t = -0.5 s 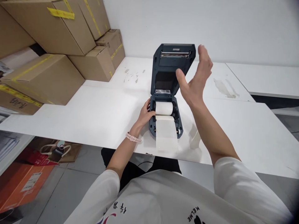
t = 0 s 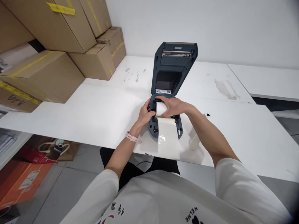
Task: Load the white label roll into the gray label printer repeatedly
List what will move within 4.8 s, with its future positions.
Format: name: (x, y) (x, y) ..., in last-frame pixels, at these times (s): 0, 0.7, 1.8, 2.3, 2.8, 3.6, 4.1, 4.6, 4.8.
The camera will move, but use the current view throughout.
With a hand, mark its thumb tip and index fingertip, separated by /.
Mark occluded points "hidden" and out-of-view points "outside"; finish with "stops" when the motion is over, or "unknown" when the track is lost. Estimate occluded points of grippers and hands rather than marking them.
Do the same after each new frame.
large white label roll: (163, 109) (196, 95) (193, 97) stops
small white label roll: (206, 116) (206, 116) (161, 107) (161, 112) (162, 113) stops
right hand: (160, 117)/(155, 98) (192, 100)/(195, 90) (160, 109)/(156, 105) (167, 127)/(160, 123) (162, 132)/(157, 126) stops

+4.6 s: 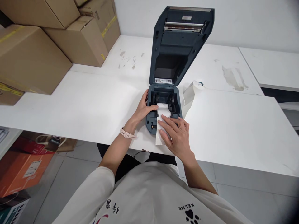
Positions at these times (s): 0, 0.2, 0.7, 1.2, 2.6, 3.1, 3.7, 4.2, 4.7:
gray label printer: (164, 89) (165, 89) (166, 89) (170, 109) (165, 110) (166, 109) (168, 93) (167, 89) (166, 89)
left hand: (158, 106)/(150, 87) (158, 106)/(150, 87) (158, 105)/(150, 87) (140, 92)/(140, 83) (167, 140)/(158, 149) (147, 127)/(144, 114) (155, 94)/(147, 77) (159, 106)/(153, 85) (154, 106)/(152, 83)
right hand: (160, 129)/(158, 122) (160, 130)/(156, 123) outside/(212, 3) (200, 99)/(183, 89) (177, 119)/(185, 103) (170, 114)/(185, 94) (209, 74)/(212, 48) (175, 82)/(169, 72) (169, 114)/(158, 108)

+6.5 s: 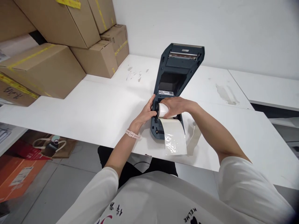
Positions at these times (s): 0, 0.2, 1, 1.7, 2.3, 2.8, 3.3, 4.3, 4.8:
gray label printer: (168, 97) (167, 97) (168, 99) (168, 99) (168, 99) (168, 99) (171, 108) (170, 117) (169, 118)
left hand: (160, 114)/(156, 93) (160, 114)/(157, 93) (157, 114)/(157, 94) (157, 114)/(157, 95) (157, 114)/(157, 95) (158, 113)/(155, 94) (148, 97)/(149, 92) (164, 123)/(152, 109) (161, 143)/(158, 151)
right hand: (164, 118)/(162, 109) (162, 116)/(159, 107) (160, 136)/(160, 123) (160, 136)/(159, 121) (160, 137)/(159, 123) (221, 35)/(211, 34) (212, 77)/(187, 83) (179, 127)/(177, 118) (180, 128)/(179, 117)

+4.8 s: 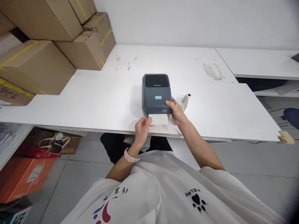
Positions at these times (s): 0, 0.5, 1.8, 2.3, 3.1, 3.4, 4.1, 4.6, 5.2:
gray label printer: (156, 95) (157, 94) (156, 79) stops
large white label roll: (155, 90) (155, 90) (155, 90) (155, 90) (192, 66) (184, 74) (179, 78) stops
small white label roll: (188, 96) (188, 96) hidden hidden hidden hidden (187, 97) (153, 89) (151, 91)
left hand: (151, 116)/(150, 124) (154, 118)/(149, 128) (147, 90)/(143, 81) (146, 94)/(143, 84) stops
right hand: (165, 100)/(166, 95) (159, 95)/(172, 82) (171, 37)/(183, 16) (149, 78)/(147, 70) (189, 75)/(188, 58) (181, 79)/(183, 68) (186, 101)/(183, 98) (153, 91)/(149, 88) (157, 107)/(152, 103)

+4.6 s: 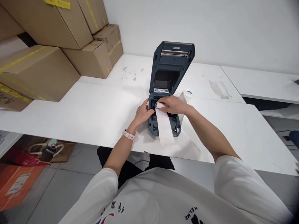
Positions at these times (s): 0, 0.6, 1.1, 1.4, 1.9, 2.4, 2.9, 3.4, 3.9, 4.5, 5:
gray label printer: (164, 95) (162, 97) (163, 97) (163, 97) (163, 97) (163, 97) (163, 97) (166, 99) (167, 115) stops
small white label roll: (160, 106) (160, 110) (160, 111) stops
left hand: (152, 111)/(150, 99) (153, 111)/(149, 100) (156, 111)/(153, 98) (155, 111)/(150, 97) (157, 110)/(151, 97) (158, 110)/(152, 97) (159, 110)/(152, 97) (147, 95)/(144, 89) (162, 115)/(150, 104) (158, 120)/(152, 113) (167, 139)/(161, 149)
right hand: (161, 108)/(156, 105) (166, 130)/(160, 124) (160, 133)/(156, 124) (161, 134)/(156, 124) (162, 134)/(158, 125) (162, 135)/(158, 126) (168, 132)/(166, 120) (228, 37)/(185, 49) (175, 121)/(182, 104) (175, 122)/(178, 108) (171, 119)/(183, 103)

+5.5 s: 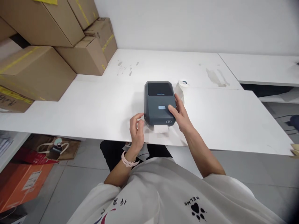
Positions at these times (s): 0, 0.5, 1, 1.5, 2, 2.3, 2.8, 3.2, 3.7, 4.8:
gray label printer: (160, 103) (159, 92) (159, 87) (157, 88) (157, 88) (158, 88) (157, 88) (156, 86) (156, 88) (158, 88)
large white label roll: (183, 86) (183, 86) (183, 86) (183, 86) (183, 86) (183, 86) (180, 78) (157, 99) stops
small white label roll: (157, 103) (157, 103) (157, 103) (180, 99) (192, 100) stops
left hand: (141, 120)/(144, 116) (151, 95)/(145, 84) (154, 103)/(147, 83) (151, 102)/(146, 84) (151, 102)/(146, 84) (152, 101)/(146, 84) (152, 102)/(146, 84) (151, 102)/(146, 84) (150, 102)/(146, 83) (149, 103)/(148, 84)
right hand: (168, 107)/(174, 93) (188, 79)/(191, 62) (160, 93)/(155, 91) (179, 107)/(171, 101) (192, 104)/(188, 98) (187, 93)/(185, 83) (172, 90)/(169, 85) (157, 106)/(156, 98) (156, 115)/(152, 106) (148, 131)/(147, 112)

